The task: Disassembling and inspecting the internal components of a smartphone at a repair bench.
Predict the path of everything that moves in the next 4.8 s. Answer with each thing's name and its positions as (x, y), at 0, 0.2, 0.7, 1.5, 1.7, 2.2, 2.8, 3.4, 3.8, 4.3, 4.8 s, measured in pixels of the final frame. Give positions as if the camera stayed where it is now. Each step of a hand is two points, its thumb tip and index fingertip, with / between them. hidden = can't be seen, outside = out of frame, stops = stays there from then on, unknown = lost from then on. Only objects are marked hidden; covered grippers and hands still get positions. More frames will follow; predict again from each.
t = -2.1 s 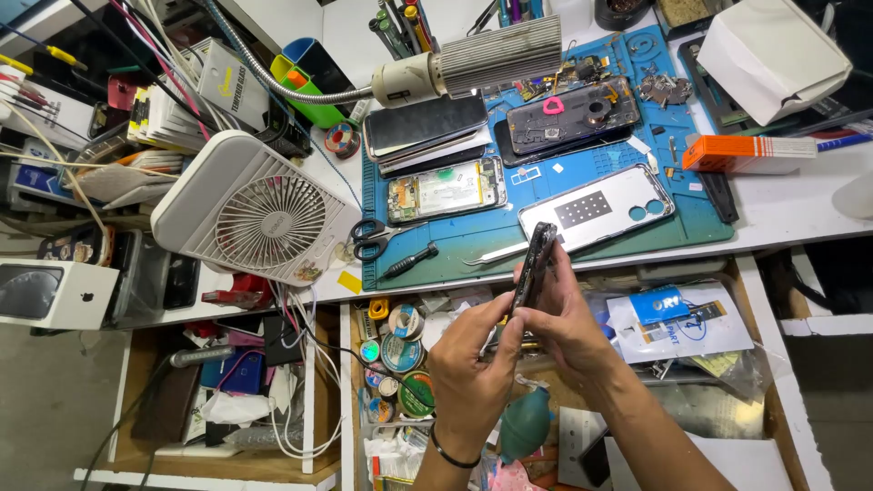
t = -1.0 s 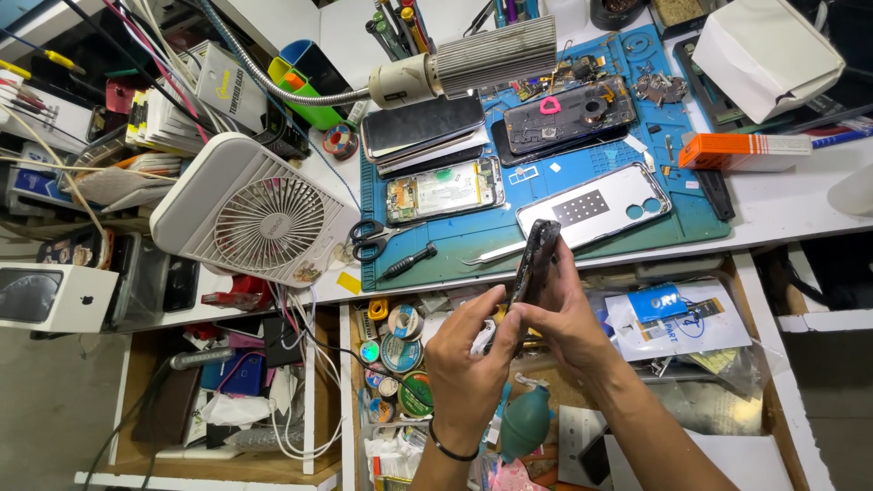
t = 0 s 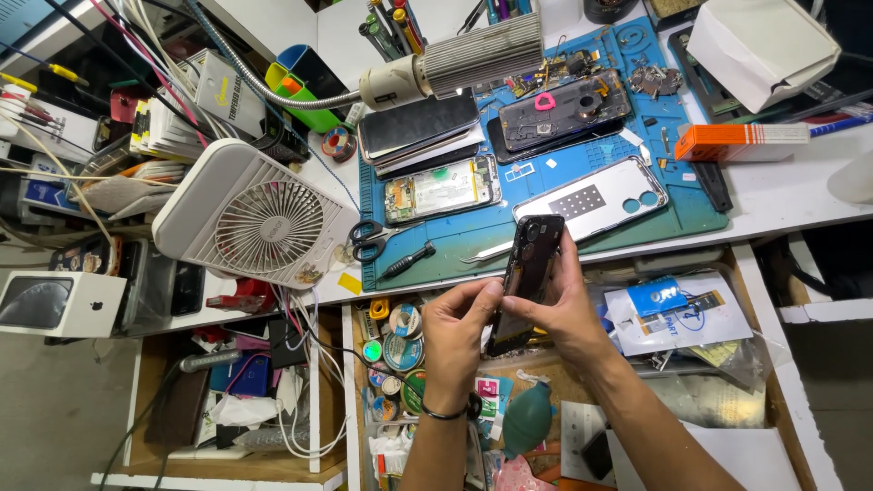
black smartphone with back cover removed: (525, 282) (525, 284) (525, 287) (516, 296) (517, 296) (518, 296) (518, 298) (515, 298) (513, 300) (518, 288) (517, 292)
left hand: (497, 284)/(501, 277) (502, 284)/(502, 276) (496, 287)/(497, 281) (487, 300)/(489, 297) (486, 301)/(489, 299) (489, 303)/(491, 304) (489, 303)/(491, 306) (489, 305)/(491, 310) (488, 301)/(490, 305) (501, 309)/(491, 281) (486, 307)/(478, 279)
right hand: (503, 309)/(556, 221) (502, 309)/(556, 220) (494, 317)/(555, 222) (487, 330)/(537, 229) (488, 329)/(537, 226) (491, 331)/(535, 229) (491, 336)/(533, 232) (492, 335)/(532, 233) (487, 332)/(528, 231) (503, 296)/(537, 224) (517, 290)/(517, 255)

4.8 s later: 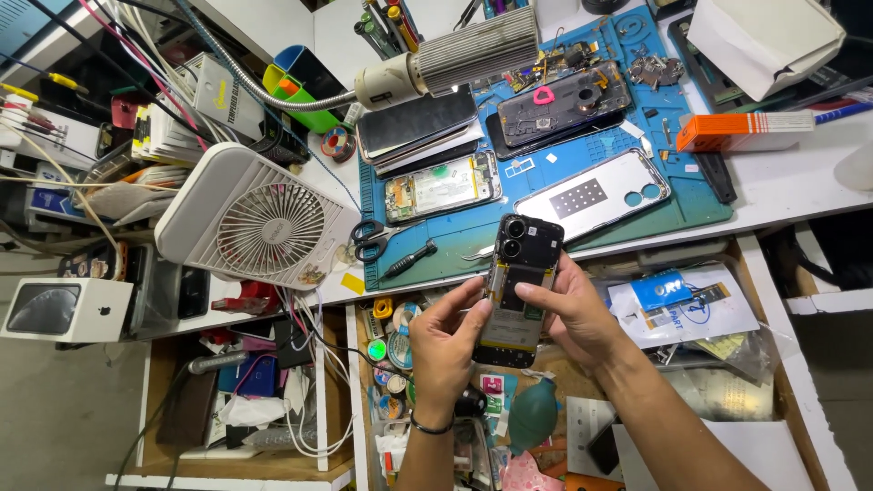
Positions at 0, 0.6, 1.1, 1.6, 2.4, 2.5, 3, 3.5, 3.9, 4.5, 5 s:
black smartphone with back cover removed: (518, 291) (519, 292) (517, 292) (535, 279) (531, 300) (529, 301) (528, 305) (527, 310) (529, 309) stops
left hand: (487, 306)/(479, 278) (485, 276)/(487, 270) (469, 272)/(480, 277) (480, 315)/(475, 331) (498, 303)/(496, 284) (495, 303)/(494, 287) (497, 309)/(491, 295) (497, 313)/(488, 302) (498, 312)/(489, 301) (498, 316)/(497, 294) (495, 313)/(490, 294)
right hand: (518, 288)/(518, 252) (508, 289)/(521, 251) (507, 288)/(519, 249) (537, 272)/(541, 230) (527, 293)/(529, 242) (527, 294)/(528, 240) (523, 299)/(523, 246) (523, 298)/(521, 250) (526, 299)/(523, 246) (529, 298)/(520, 247) (528, 295)/(524, 239)

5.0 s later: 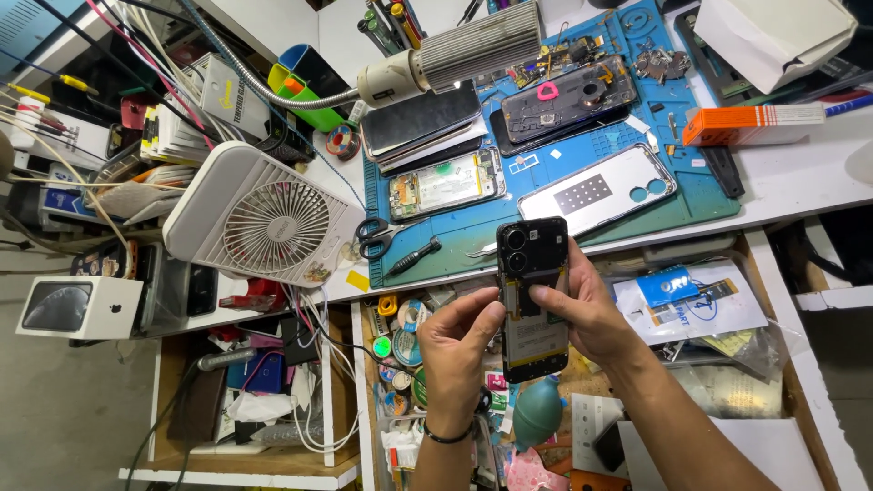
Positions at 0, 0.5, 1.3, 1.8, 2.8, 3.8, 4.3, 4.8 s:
left hand: (500, 308)/(495, 289) (499, 305)/(495, 293) (491, 302)/(498, 290) (496, 311)/(500, 301) (490, 311)/(500, 300) (492, 321)/(499, 313) (490, 319)/(499, 315) (490, 320)/(490, 291)
right hand: (533, 291)/(529, 234) (533, 291)/(532, 237) (532, 293)/(528, 245) (532, 300)/(519, 249) (531, 299)/(519, 254) (527, 307)/(515, 256) (527, 308)/(515, 254) (534, 289)/(525, 244)

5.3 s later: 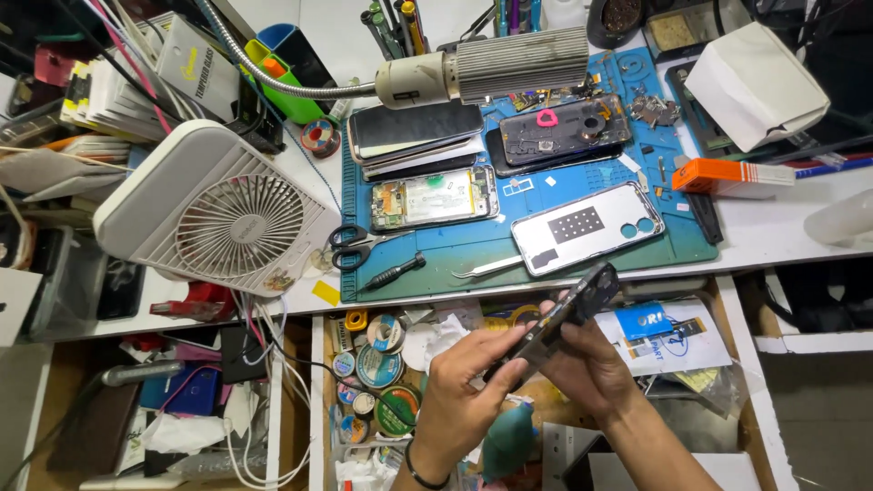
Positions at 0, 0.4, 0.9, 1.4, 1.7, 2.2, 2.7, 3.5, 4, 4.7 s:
black smartphone with back cover removed: (552, 325) (557, 327) (557, 328) (556, 327) (558, 327) (560, 324) (546, 349) (559, 358) (567, 361) (567, 362)
left hand: (523, 362)/(524, 325) (530, 333)/(530, 323) (526, 332)/(525, 325) (517, 325)/(520, 326) (516, 325)/(519, 330) (521, 343)/(522, 346) (525, 339)/(532, 329) (533, 354)/(533, 352) (543, 361)/(541, 362) (542, 364)/(542, 359)
right hand: (562, 332)/(563, 300) (550, 348)/(552, 316) (546, 346)/(539, 319) (540, 341)/(528, 318) (538, 341)/(526, 317) (545, 336)/(534, 313) (549, 342)/(544, 290) (559, 350)/(555, 259) (567, 353)/(555, 259) (566, 354)/(556, 261)

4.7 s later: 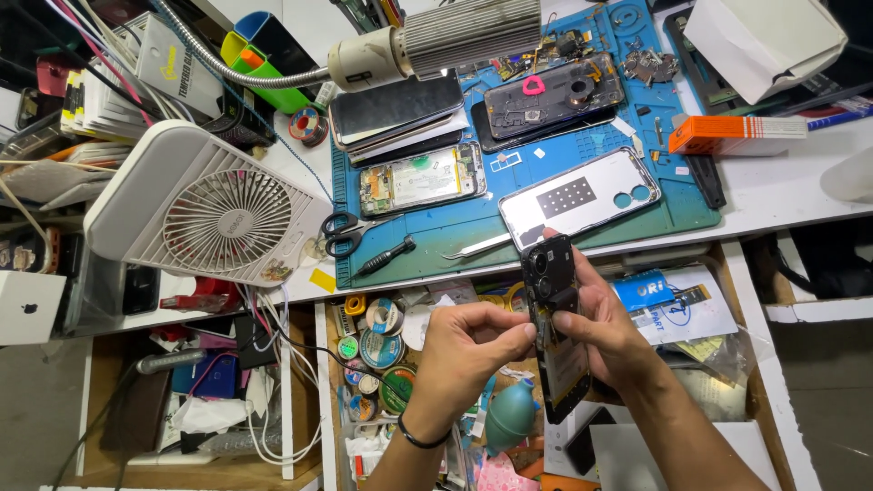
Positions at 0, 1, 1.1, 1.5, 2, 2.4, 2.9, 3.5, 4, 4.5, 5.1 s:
black smartphone with back cover removed: (557, 327) (557, 325) (556, 325) (554, 328) (555, 325) (556, 324) (564, 308) (565, 295) stops
left hand: (533, 330)/(533, 326) (532, 328)/(532, 326) (532, 327)/(532, 327) (527, 330)/(528, 330) (528, 329)/(529, 329) (527, 329)/(530, 319) (473, 317)/(505, 302) (534, 308)/(531, 306) (525, 308)/(528, 315) (524, 309)/(522, 305) (526, 303)/(529, 302)
right hand: (553, 319)/(547, 230) (555, 315)/(552, 228) (553, 314)/(550, 227) (552, 318)/(548, 229) (553, 317)/(551, 229) (551, 315)/(553, 226) (567, 294)/(569, 227) (559, 294)/(606, 218) stops

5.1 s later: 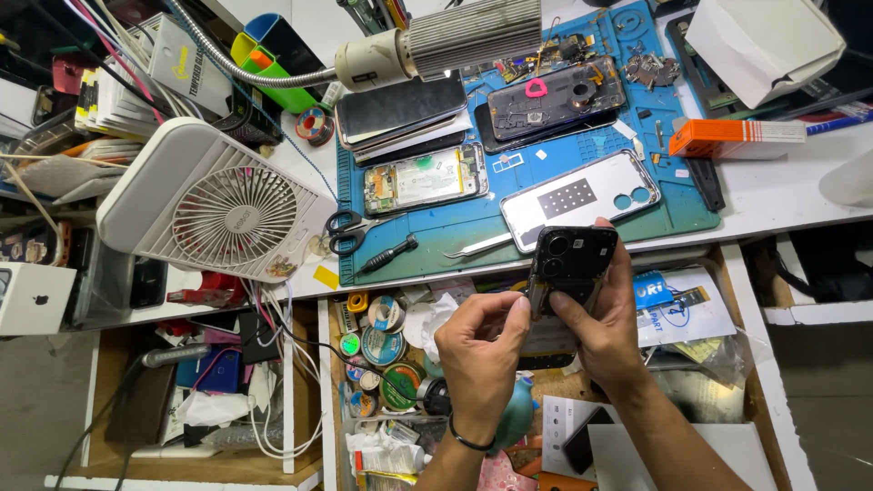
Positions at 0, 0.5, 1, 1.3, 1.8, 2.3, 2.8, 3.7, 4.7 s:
black smartphone with back cover removed: (562, 297) (562, 297) (560, 299) (556, 300) (555, 302) (553, 304) (549, 310) (544, 314) (541, 316)
left hand: (524, 302)/(527, 300) (520, 302)/(523, 301) (515, 305)/(516, 292) (519, 307)/(519, 293) (518, 308)/(518, 292) (506, 305)/(510, 289) (511, 308)/(518, 302) (507, 312)/(516, 310) (505, 318)/(514, 317)
right hand: (555, 296)/(603, 222) (554, 297)/(602, 222) (554, 296)/(600, 222) (552, 295)/(591, 220) (552, 295)/(589, 221) (550, 295)/(581, 222) (547, 298)/(568, 224) (542, 306)/(564, 227) (539, 308)/(556, 227)

